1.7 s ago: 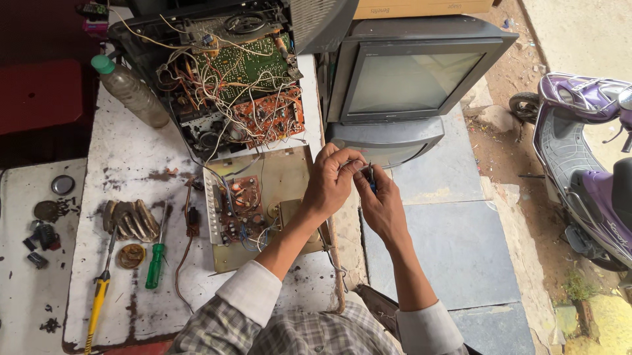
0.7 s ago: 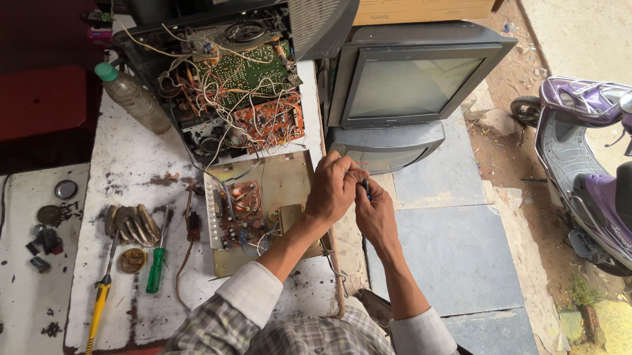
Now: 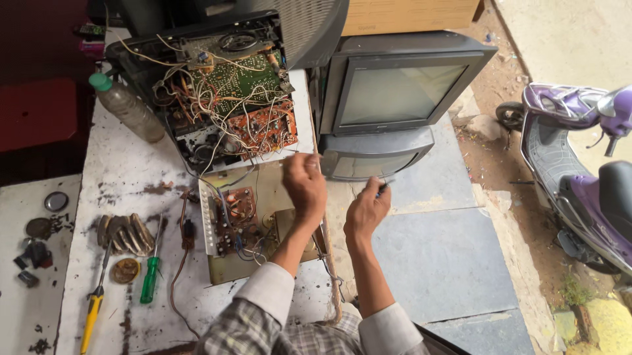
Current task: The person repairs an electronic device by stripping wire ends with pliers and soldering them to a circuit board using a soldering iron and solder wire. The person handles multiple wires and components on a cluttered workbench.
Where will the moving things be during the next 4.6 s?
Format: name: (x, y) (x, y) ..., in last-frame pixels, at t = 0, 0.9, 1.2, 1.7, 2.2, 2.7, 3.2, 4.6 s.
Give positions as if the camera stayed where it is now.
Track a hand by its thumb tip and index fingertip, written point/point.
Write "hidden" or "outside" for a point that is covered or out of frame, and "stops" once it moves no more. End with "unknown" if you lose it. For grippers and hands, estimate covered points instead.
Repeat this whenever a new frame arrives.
blue-handled pliers: (383, 185) (387, 188) (329, 263) (201, 312) (186, 292) (188, 284) stops
small round flux tin: (125, 270) (125, 270) (125, 270) (125, 270) (135, 267) (144, 264) (310, 244) (360, 156)
thin red wires: (320, 158) (340, 146) (341, 151) (343, 160) (343, 160) (343, 160) (343, 160) (340, 143)
left hand: (317, 155)/(322, 160) (339, 157)/(342, 161) (335, 174)/(337, 155) (123, 334)/(110, 328) (148, 267)/(143, 247) (152, 273)/(146, 259) (328, 251)/(306, 232) (333, 147)/(337, 146)
right hand: (374, 177)/(366, 186) (369, 187)/(366, 184) (327, 280)/(315, 257) (200, 325)/(193, 300) (189, 313)/(181, 291) (246, 320)/(244, 311) (313, 262)/(328, 228) (351, 168)/(365, 150)

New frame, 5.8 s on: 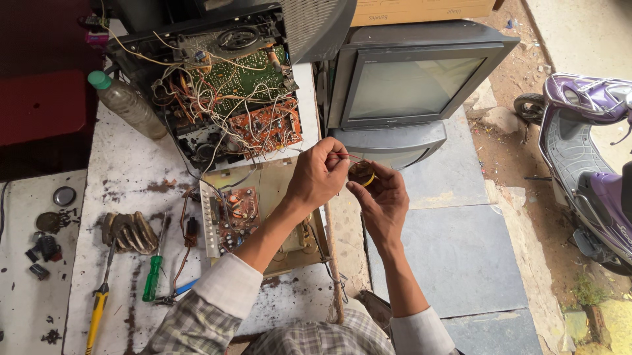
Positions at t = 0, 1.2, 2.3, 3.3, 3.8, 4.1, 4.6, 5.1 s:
small round flux tin: (361, 175) (359, 179) hidden (170, 266) stops
yellow soldering iron: (101, 300) (101, 300) (103, 299) (447, 274) (459, 193) (403, 175) (379, 165) (400, 187)
thin red wires: (350, 158) (355, 170) (334, 165) (334, 165) (354, 156) (332, 153) stops
black device panel with circuit boards: (215, 89) (215, 89) (215, 89) (215, 89) (215, 89) (215, 89) (215, 89) (260, 91)
left hand: (345, 159)/(342, 160) (351, 159)/(348, 169) (106, 321)/(94, 321) (309, 211)/(308, 202) (351, 151)/(347, 150) (309, 128)/(311, 127) (324, 110)/(311, 106) (276, 39)/(280, 36)
right hand: (351, 185)/(368, 165) (350, 190)/(365, 170) (158, 272)/(157, 247) (480, 299)/(461, 264) (486, 208)/(463, 193) (423, 180)/(407, 170) (400, 169)/(382, 159) (421, 194)/(402, 184)

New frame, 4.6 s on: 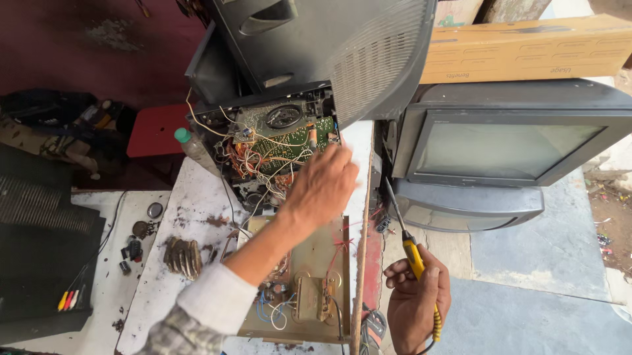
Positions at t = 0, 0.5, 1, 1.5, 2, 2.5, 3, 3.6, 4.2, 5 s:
yellow soldering iron: (413, 254) (443, 285) (428, 293) (421, 305) (412, 256) (405, 232) (398, 231) (390, 252) (408, 260) (396, 252)
thin red wires: (346, 235) (346, 235) (346, 235) (346, 235) (346, 235) (359, 213) (355, 209) (351, 225) (331, 220) (335, 222)
black device panel with circuit boards: (272, 143) (298, 153) (256, 192) (248, 201) (254, 200) (260, 202) stops
left hand: (357, 182)/(344, 176) (320, 103)/(328, 97) (324, 184)/(333, 184) (339, 207)/(328, 178) (351, 196)/(348, 162) (350, 201)/(334, 169) (361, 212)/(346, 186) (359, 238)/(354, 231) (335, 230)/(333, 225) (335, 237)/(335, 230)
right hand: (437, 269)/(420, 247) (465, 303)/(446, 279) (451, 311)/(438, 277) (433, 314)/(418, 287) (373, 242)/(391, 240) (361, 222)/(381, 223) (359, 234)/(380, 235) (352, 262)/(379, 263) (386, 260)/(395, 264) (377, 252)/(385, 255)

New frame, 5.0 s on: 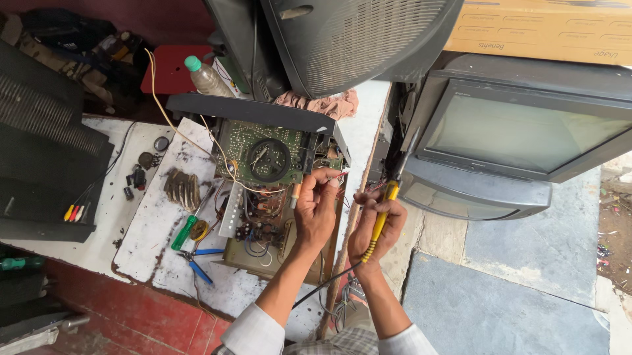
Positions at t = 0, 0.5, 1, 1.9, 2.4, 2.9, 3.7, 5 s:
yellow soldering iron: (388, 197) (394, 220) (458, 260) (413, 242) (394, 242) (378, 228) (366, 227) (363, 230)
thin red wires: (338, 177) (328, 177) (335, 172) (335, 167) (334, 163) stops
left hand: (333, 182)/(335, 175) (329, 180)/(326, 176) (333, 175)/(330, 173) (334, 169)/(335, 166) (333, 168)/(333, 164) (334, 167)/(335, 161) stops
right hand: (372, 203)/(379, 207) (393, 242)/(397, 221) (483, 268)/(462, 263) (425, 245)/(422, 241) (393, 241)/(398, 240) (375, 229)/(379, 236) (358, 228)/(366, 230) (358, 231)/(364, 234)

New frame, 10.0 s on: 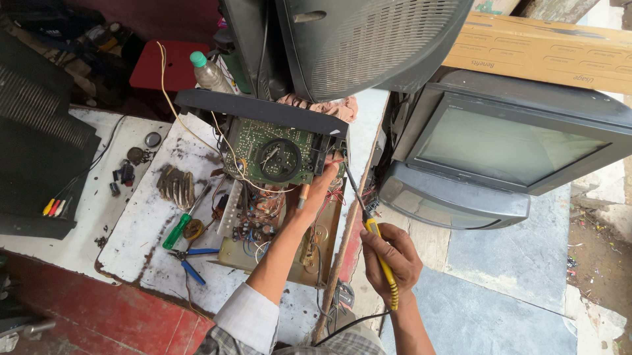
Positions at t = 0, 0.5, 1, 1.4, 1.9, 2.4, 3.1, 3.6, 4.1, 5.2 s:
yellow soldering iron: (373, 231) (375, 233) (377, 233) (384, 231) (383, 229) (380, 227) (372, 231) (370, 233) (379, 236) (406, 237)
left hand: (334, 166)/(335, 162) (335, 167)/(334, 163) (336, 172)/(334, 165) (328, 178)/(333, 169) (319, 173)/(333, 168) (323, 173)/(333, 167) (330, 172)/(334, 164) (326, 173)/(332, 166) (332, 171)/(335, 165) (332, 164)/(335, 160)
right hand: (364, 236)/(367, 231) (365, 236)/(369, 231) (369, 237)/(374, 232) (385, 233)/(388, 232) (382, 230)/(385, 232) (376, 229)/(380, 231) (366, 232)/(375, 237) (363, 234)/(372, 234) (375, 237)/(381, 236) (403, 239)/(407, 236)

